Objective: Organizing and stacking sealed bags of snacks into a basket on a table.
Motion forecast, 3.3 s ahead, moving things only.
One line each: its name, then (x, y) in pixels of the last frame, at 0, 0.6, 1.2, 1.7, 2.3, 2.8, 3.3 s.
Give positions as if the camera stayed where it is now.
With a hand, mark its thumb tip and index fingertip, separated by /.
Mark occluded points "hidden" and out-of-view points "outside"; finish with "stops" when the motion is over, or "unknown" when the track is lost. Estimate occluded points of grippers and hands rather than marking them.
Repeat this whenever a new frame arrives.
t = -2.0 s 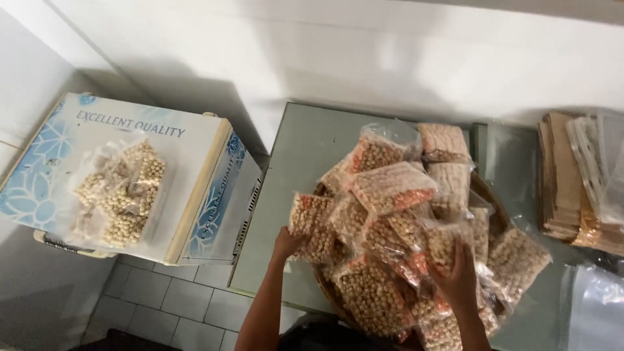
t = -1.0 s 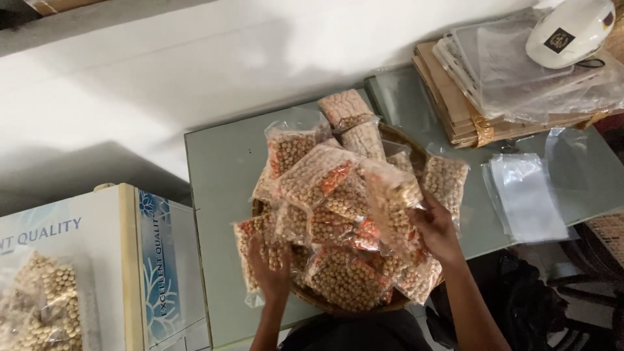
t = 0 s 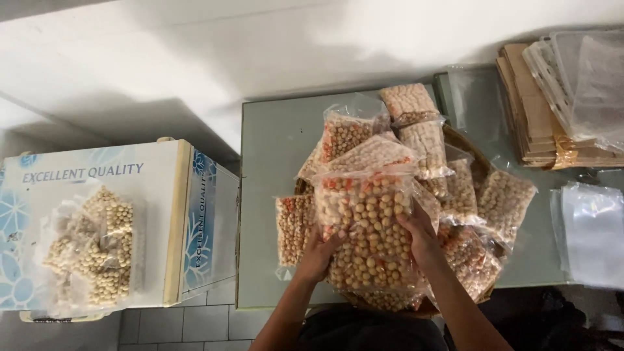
clear bag of beige and orange snack balls: (369, 232) (371, 234) (373, 229) (374, 238) (374, 239) (413, 244) (413, 217)
left hand: (347, 231)/(346, 214) (351, 229)/(351, 208) (373, 219)/(323, 187) (361, 216)/(320, 192) (346, 210)/(318, 198) (377, 213)/(374, 230) (368, 192)/(379, 208)
right hand: (397, 212)/(394, 187) (393, 217)/(396, 186) (379, 224)/(397, 190) (398, 202)/(406, 219) (398, 197)/(398, 203) (432, 190)/(444, 214) (453, 221)/(439, 191)

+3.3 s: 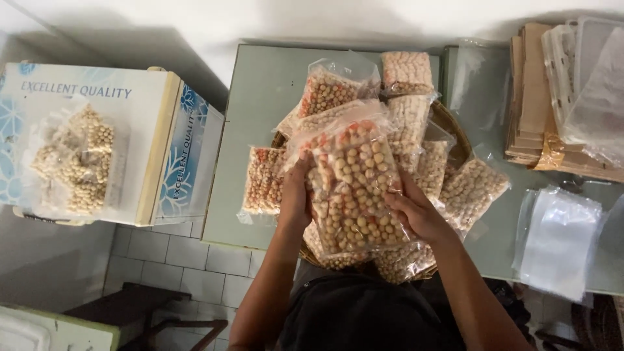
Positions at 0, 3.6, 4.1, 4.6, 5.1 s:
clear bag of beige and orange snack balls: (351, 183) (299, 33) stops
clear bag of beige and orange snack balls: (327, 118) (327, 118) (345, 125) (339, 136) (368, 170)
left hand: (307, 150)/(319, 169) (289, 75)/(277, 64) (331, 168)/(335, 130) (314, 165)/(304, 145) (330, 200)/(328, 185)
right hand: (390, 195)/(388, 165) (398, 233)/(409, 219) (387, 204)/(387, 190) (374, 208)/(374, 189) (382, 180)/(386, 177)

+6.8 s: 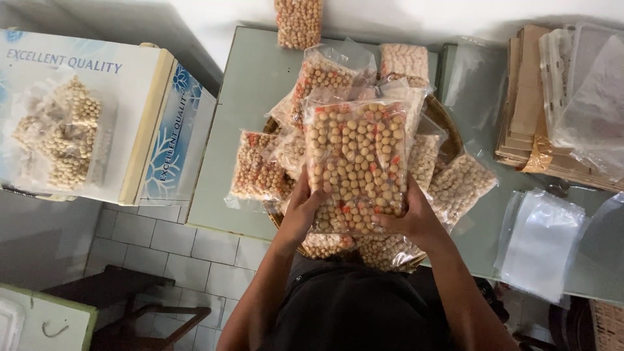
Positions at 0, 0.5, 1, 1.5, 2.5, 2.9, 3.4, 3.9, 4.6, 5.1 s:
clear bag of beige and orange snack balls: (357, 164) (366, 160) (368, 157) (366, 158) (363, 171) (369, 173) (368, 174) (354, 176) (358, 182) (358, 185)
left hand: (332, 182)/(315, 151) (337, 208)/(323, 154) (357, 219)/(320, 154) (339, 213)/(316, 155) (325, 226)/(323, 165) (332, 228)/(335, 176) (336, 228)/(334, 169) (351, 214)/(315, 178) (328, 208)/(327, 186) (334, 210)/(328, 193)
right hand: (378, 220)/(384, 169) (377, 217)/(390, 171) (373, 220)/(389, 171) (372, 220)/(389, 171) (396, 207)/(397, 171) (389, 206)/(392, 175) (380, 211)/(392, 176) (362, 224)/(383, 183) (380, 199)/(382, 187) (397, 192)/(393, 164)

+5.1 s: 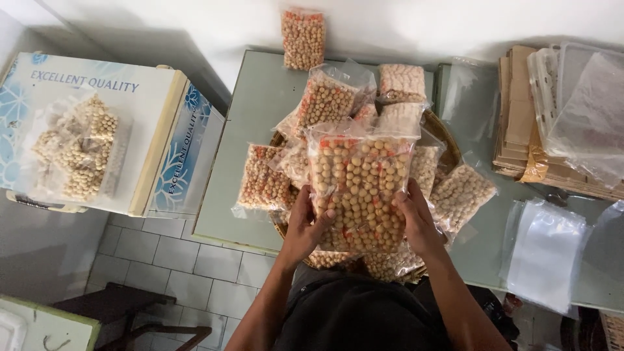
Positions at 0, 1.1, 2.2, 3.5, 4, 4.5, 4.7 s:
clear bag of beige and orange snack balls: (361, 190) (345, 192) (300, 134) (298, 49) (295, 44) (298, 47) (300, 35)
left hand: (339, 207)/(333, 191) (330, 193)/(326, 189) (267, 140)/(266, 124) (247, 177)/(235, 154) (251, 177)/(236, 157) (291, 96)/(293, 94) (305, 76)/(305, 71)
right hand: (398, 190)/(393, 167) (357, 205)/(366, 174) (319, 135)/(326, 110) (297, 49)/(301, 20) (293, 42)/(293, 10) (298, 50)/(295, 23) (303, 44)/(298, 16)

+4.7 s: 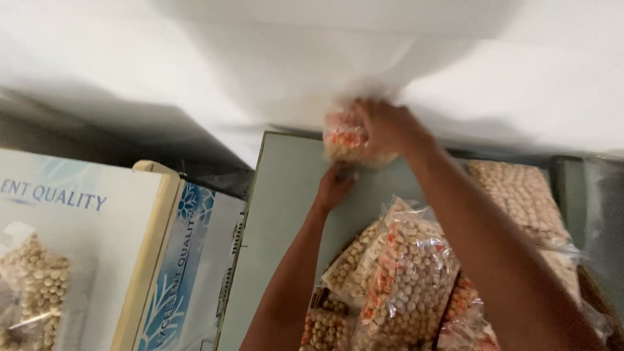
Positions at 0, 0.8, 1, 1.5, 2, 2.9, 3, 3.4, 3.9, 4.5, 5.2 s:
clear bag of beige and orange snack balls: (350, 117) (350, 117) (350, 117) (365, 105) (375, 106) stops
clear bag of beige and orange snack balls: (357, 136) (362, 137) (370, 138) (361, 136) (369, 141) (358, 146) stops
clear bag of beige and orange snack balls: outside outside outside outside outside outside outside outside (439, 326) outside outside
left hand: (354, 176)/(351, 165) (357, 160)/(323, 139) (359, 161)/(323, 139) (354, 158)/(321, 140) (357, 159)/(321, 138) (314, 155)/(293, 145) (309, 169)/(286, 156) (296, 322)/(288, 306) outside outside outside
right hand: (364, 151)/(354, 107) (361, 142)/(361, 78) (438, 119)/(431, 113) (362, 163)/(374, 133) (368, 170)/(383, 135) (614, 329)/outside outside outside outside outside outside

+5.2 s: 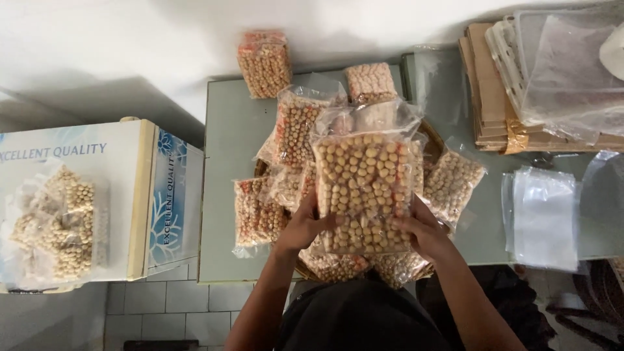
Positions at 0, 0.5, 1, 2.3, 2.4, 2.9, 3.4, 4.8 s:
left hand: (348, 218)/(345, 176) (334, 219)/(332, 182) (333, 218)/(329, 180) (345, 228)/(305, 166) (347, 228)/(308, 166) (326, 230)/(309, 169) (323, 231)/(309, 172) (337, 221)/(324, 181)
right hand: (391, 218)/(391, 188) (398, 240)/(384, 189) (385, 240)/(384, 193) (372, 236)/(380, 187) (374, 233)/(381, 187) (372, 234)/(379, 184) (373, 233)/(379, 182) (365, 217)/(376, 198)

